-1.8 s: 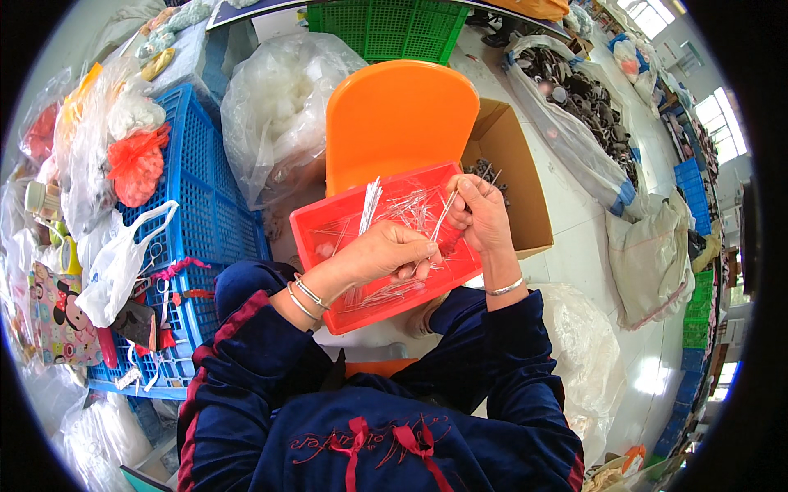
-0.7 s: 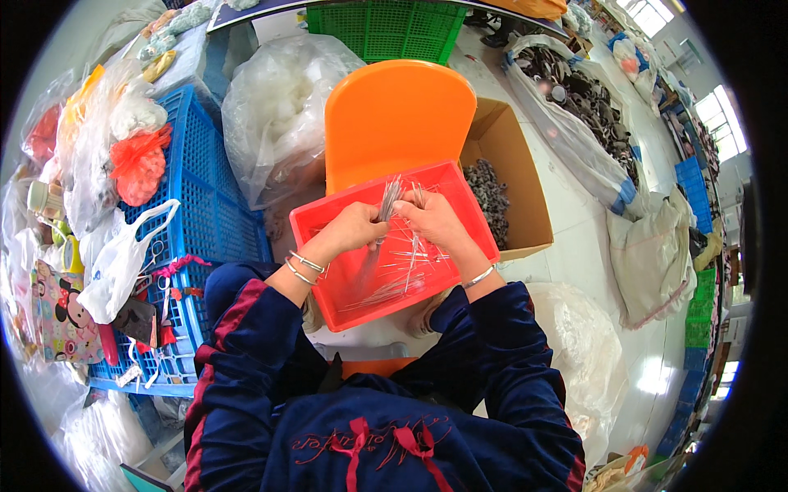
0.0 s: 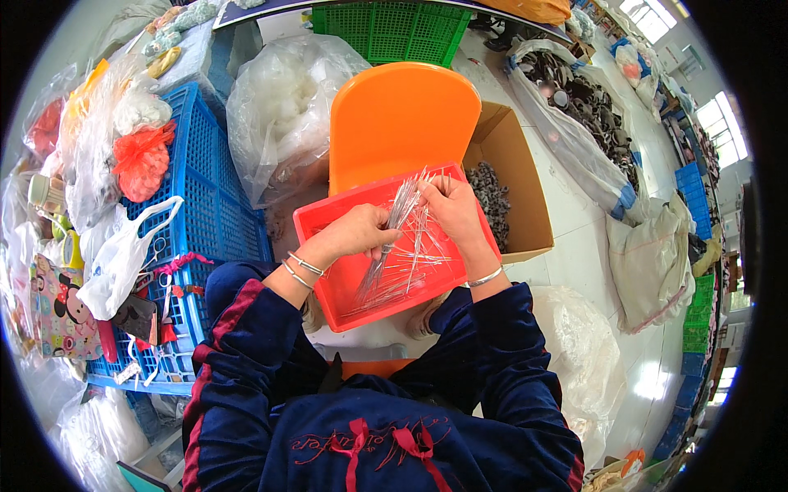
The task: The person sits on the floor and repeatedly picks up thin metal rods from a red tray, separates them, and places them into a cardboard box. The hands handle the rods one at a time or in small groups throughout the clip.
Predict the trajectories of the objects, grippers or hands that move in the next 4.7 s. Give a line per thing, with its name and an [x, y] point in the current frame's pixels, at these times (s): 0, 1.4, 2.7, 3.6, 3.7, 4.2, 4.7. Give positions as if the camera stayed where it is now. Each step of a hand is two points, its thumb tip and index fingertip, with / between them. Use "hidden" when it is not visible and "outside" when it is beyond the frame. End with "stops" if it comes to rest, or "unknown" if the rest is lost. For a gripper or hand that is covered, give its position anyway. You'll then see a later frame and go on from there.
large bundle of thin silver rods: [389, 234] [392, 232] [350, 199] [351, 213] stops
small bundle of thin silver rods: hidden hidden [458, 194] [423, 224] [422, 222] [421, 231] [419, 233]
left hand: [399, 236]/[388, 242] [403, 235]/[394, 239] [364, 206]/[362, 218] [426, 217]/[431, 235] [429, 217]/[432, 233] [428, 221]/[435, 232] [425, 215]/[436, 230]
right hand: [422, 184]/[425, 200] [431, 167]/[426, 174] [480, 160]/[474, 169] [438, 175]/[431, 182] [435, 177]/[429, 168] [437, 183]/[431, 163] [438, 185]/[431, 167]

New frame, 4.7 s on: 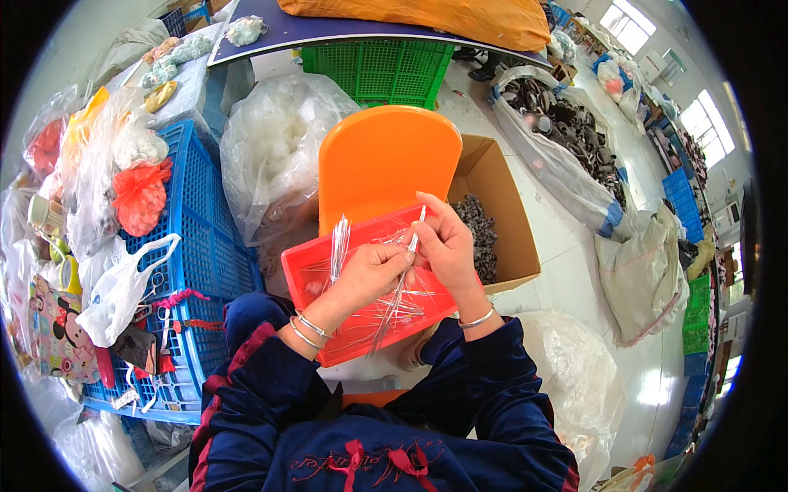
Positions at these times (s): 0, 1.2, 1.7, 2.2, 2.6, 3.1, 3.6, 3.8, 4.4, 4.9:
small bundle of thin silver rods: [404, 271] [400, 264] [398, 270] [403, 258] [401, 266] [402, 269] [405, 263] [407, 261] [378, 266] [386, 266]
left hand: [409, 253]/[420, 267] [396, 251]/[399, 257] [387, 265]/[391, 266] [396, 259]/[401, 265] [399, 266]/[410, 275] [400, 271]/[407, 287] [399, 269]/[404, 285] [399, 269]/[402, 283] [387, 237]/[400, 247] [382, 234]/[396, 242]
right hand: [420, 225]/[413, 207] [400, 245]/[396, 238] [390, 250]/[387, 243] [416, 228]/[413, 229] [442, 210]/[436, 220] [443, 211]/[435, 220] [442, 213]/[435, 221] [431, 225]/[427, 228] [374, 299]/[365, 290] [387, 264]/[384, 274]

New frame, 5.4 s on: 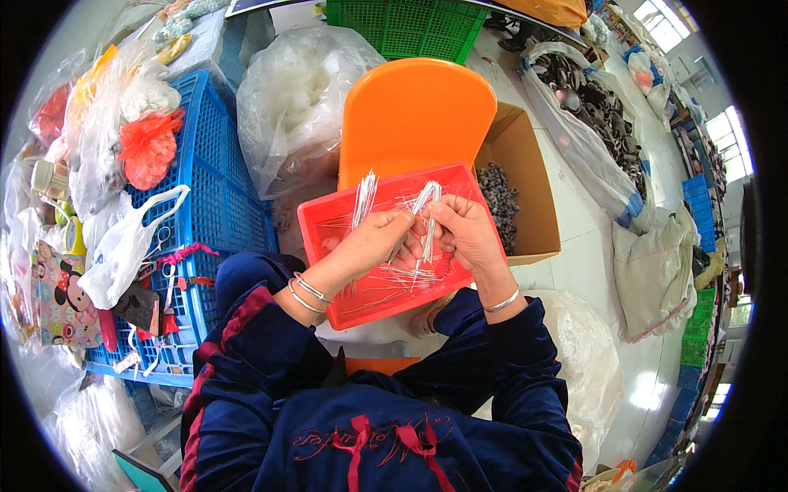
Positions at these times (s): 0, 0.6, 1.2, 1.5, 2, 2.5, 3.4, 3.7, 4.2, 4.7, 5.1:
large bundle of thin silver rods: [362, 208] [361, 211] [362, 214] [363, 209] [366, 211] [375, 207] [365, 251] [365, 252] stops
small bundle of thin silver rods: [426, 212] [423, 214] [419, 208] [406, 204] [414, 204] [403, 200] [411, 200] [413, 205] [418, 208] [415, 201] [420, 205]
left hand: [409, 215]/[422, 234] [419, 231]/[428, 242] [429, 224]/[428, 235] [423, 215]/[424, 228] [427, 221]/[437, 234] [417, 216]/[424, 229] [424, 209]/[421, 234] [424, 221]/[425, 226] [422, 220]/[416, 226] [426, 218]/[431, 232] [426, 226]/[430, 239]
right hand: [435, 206]/[433, 216] [429, 205]/[432, 218] [441, 204]/[432, 196] [458, 200]/[443, 195] [466, 199]/[448, 205] [522, 169]/[506, 174] [459, 192]/[454, 195] [457, 186]/[439, 196] [455, 186]/[437, 198] [463, 186]/[447, 197] [469, 186]/[458, 198]

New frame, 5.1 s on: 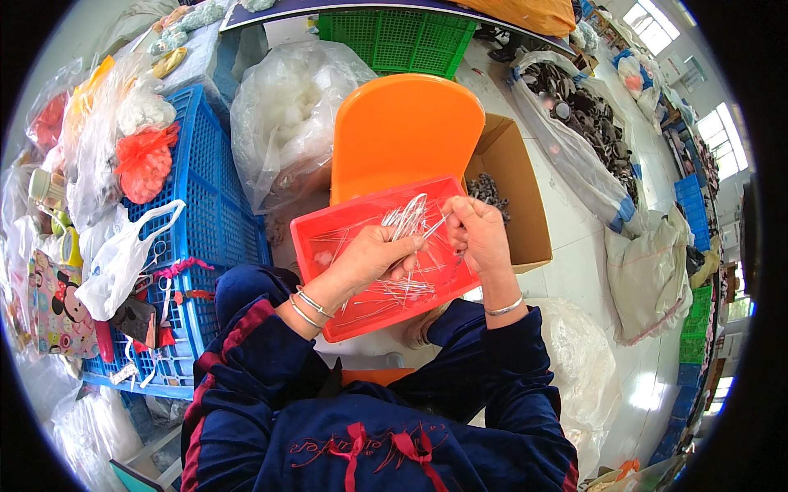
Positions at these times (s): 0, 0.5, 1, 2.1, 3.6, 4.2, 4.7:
large bundle of thin silver rods: [359, 271] [359, 271] [357, 271] [361, 269] [367, 262] [371, 253] [363, 265]
left hand: [416, 239]/[420, 252] [411, 237]/[404, 248] [414, 226]/[415, 246] [416, 232]/[418, 250] [417, 236]/[423, 251] [420, 241]/[426, 253] [409, 229]/[417, 250]
right hand: [458, 199]/[447, 211] [436, 206]/[433, 207] [439, 205]/[424, 209] [426, 215]/[425, 213] [466, 194]/[453, 206] [465, 194]/[455, 205] [444, 201]/[439, 213]

